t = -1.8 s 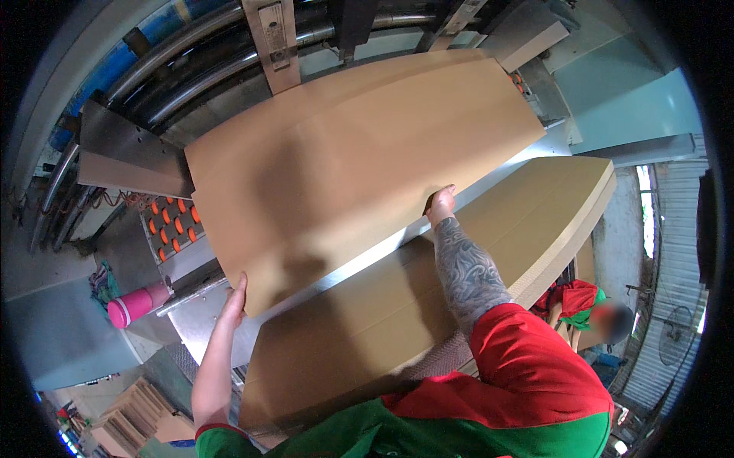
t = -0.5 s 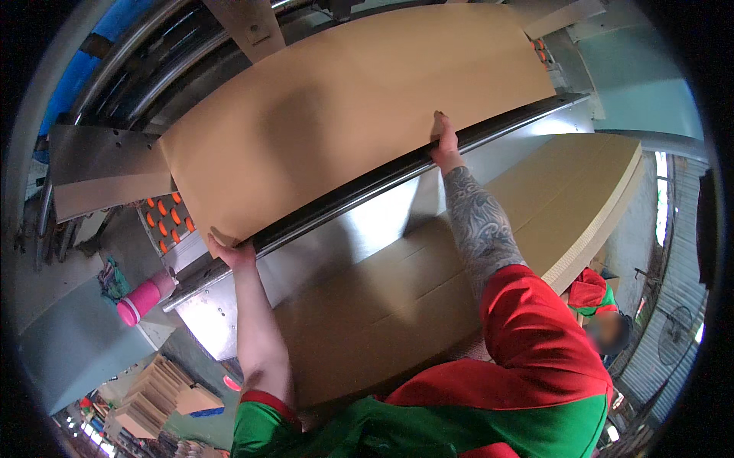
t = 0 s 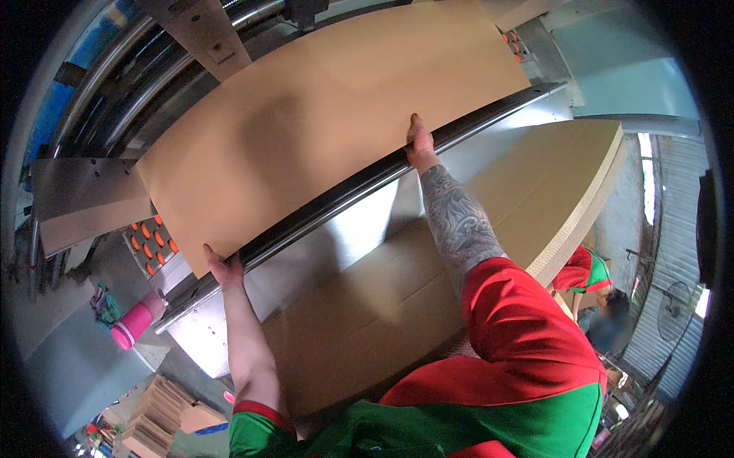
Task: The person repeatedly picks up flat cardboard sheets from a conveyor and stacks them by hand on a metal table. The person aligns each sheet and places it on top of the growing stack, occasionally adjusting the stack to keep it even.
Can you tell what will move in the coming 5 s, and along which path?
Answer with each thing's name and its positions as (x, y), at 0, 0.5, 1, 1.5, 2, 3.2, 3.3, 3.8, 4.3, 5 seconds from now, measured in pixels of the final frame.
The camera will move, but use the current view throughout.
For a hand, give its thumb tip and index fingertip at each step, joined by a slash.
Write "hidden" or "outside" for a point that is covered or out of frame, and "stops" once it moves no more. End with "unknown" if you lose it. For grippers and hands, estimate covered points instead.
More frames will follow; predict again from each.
bundle of brown cardboard sheets: (333, 120) (317, 112) stops
bundle of brown cardboard sheets: (424, 281) (424, 281) (382, 282) (378, 307) (361, 317) (352, 311) (353, 313) (353, 315) (337, 303) (337, 312)
bundle of brown cardboard sheets: hidden (419, 319) (392, 273) (399, 293) (401, 312) stops
left hand: (202, 246)/(211, 234) (200, 282)/(202, 274) (213, 388)/(212, 374) (247, 425)/(215, 388) (258, 422)/(205, 390) (262, 381)/(225, 352) (259, 371)/(228, 352) (242, 361)/(230, 358) (247, 339)/(220, 327) (243, 324)/(233, 318)
right hand: (413, 114)/(410, 115) (423, 133)/(438, 127) (453, 292)/(454, 247) (467, 306)/(461, 261) (472, 298)/(462, 252) (472, 275)/(469, 253) (476, 276)/(470, 255) (481, 278)/(480, 252) (485, 259)/(474, 236) (462, 298)/(448, 287)

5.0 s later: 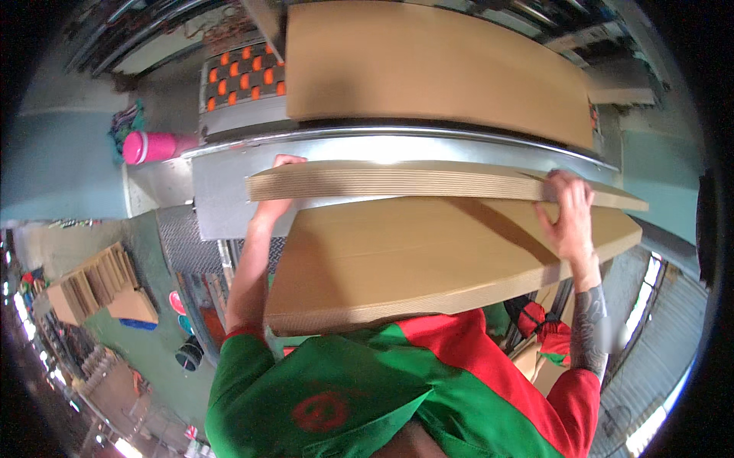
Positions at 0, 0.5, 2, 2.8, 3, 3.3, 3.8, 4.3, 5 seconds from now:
bundle of brown cardboard sheets: (442, 180) (435, 166) (449, 95) (446, 73) (445, 71) (447, 69) (438, 63) stops
bundle of brown cardboard sheets: (436, 258) (436, 258) (436, 258) (436, 258) (436, 258) (444, 212) (443, 190) (437, 148) (438, 166)
left hand: (301, 177)/(299, 163) (282, 153)/(275, 143) (292, 140)/(292, 148) (279, 115)/(262, 125) (259, 161)/(251, 170) (238, 211)/(265, 215) (230, 183)/(261, 168) (228, 151)/(263, 152) (226, 204)/(253, 155)
right hand: (543, 208)/(546, 183) (494, 164)/(491, 166) (513, 141)/(503, 142) (508, 110)/(501, 114) (502, 109)/(496, 114) (500, 117)/(495, 121) (526, 237)/(529, 190) (527, 193)/(545, 165) (525, 201)/(540, 160)

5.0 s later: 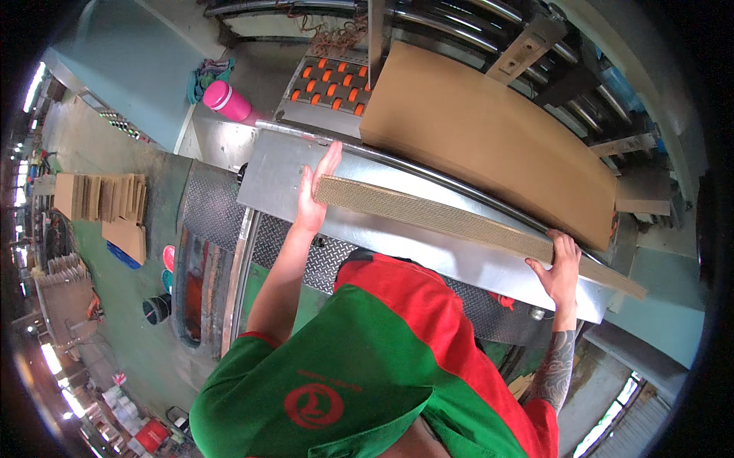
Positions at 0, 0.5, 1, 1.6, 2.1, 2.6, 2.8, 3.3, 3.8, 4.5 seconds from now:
bundle of brown cardboard sheets: (464, 223) (466, 229) (471, 221) (470, 221) (476, 218) (481, 213) (478, 215) (482, 215) (475, 214) (484, 211)
left hand: (298, 165)/(333, 142) (304, 170)/(348, 146) (284, 169)/(325, 134) (369, 212)/(322, 159) (368, 207)/(334, 155) (366, 204)/(337, 160) (314, 182)/(337, 160) (295, 157)/(335, 126) (298, 161)/(336, 121) unknown

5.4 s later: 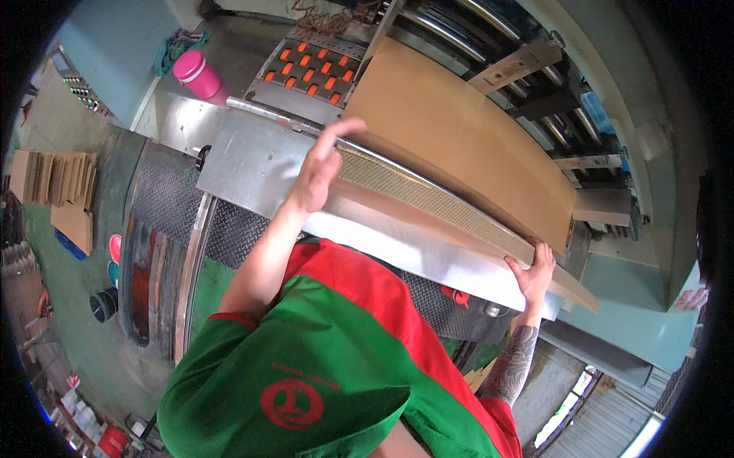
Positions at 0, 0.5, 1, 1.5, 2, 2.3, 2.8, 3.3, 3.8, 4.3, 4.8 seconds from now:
bundle of brown cardboard sheets: (453, 214) (450, 220) (457, 224) (474, 230) (418, 200) (400, 185) (379, 169) (378, 167) (369, 172) stops
left hand: (341, 154)/(356, 126) (349, 162)/(350, 161) (343, 160)/(347, 160) (338, 154)/(342, 156) (316, 174)/(316, 150) (241, 167)/(225, 167) (237, 172)/(214, 179) stops
right hand: (508, 260)/(530, 242) (508, 263)/(530, 244) (514, 261)/(533, 240) (511, 145)/(515, 142) (364, 200)/(339, 149) (364, 209)/(329, 159) (368, 237)/(328, 197) (366, 227)/(333, 192) (369, 228)/(336, 199) stops

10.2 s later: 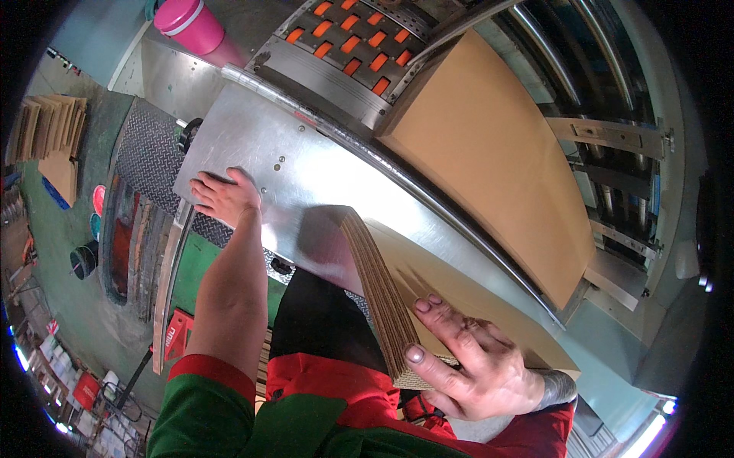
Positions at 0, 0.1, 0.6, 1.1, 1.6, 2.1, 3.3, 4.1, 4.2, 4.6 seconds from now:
right hand: (421, 381)/(394, 351) (420, 381)/(394, 352) (421, 379)/(394, 352) (420, 380)/(395, 353) (421, 380)/(395, 353) (420, 383)/(396, 352) (441, 400)/(393, 350) (439, 390)/(395, 348) stops

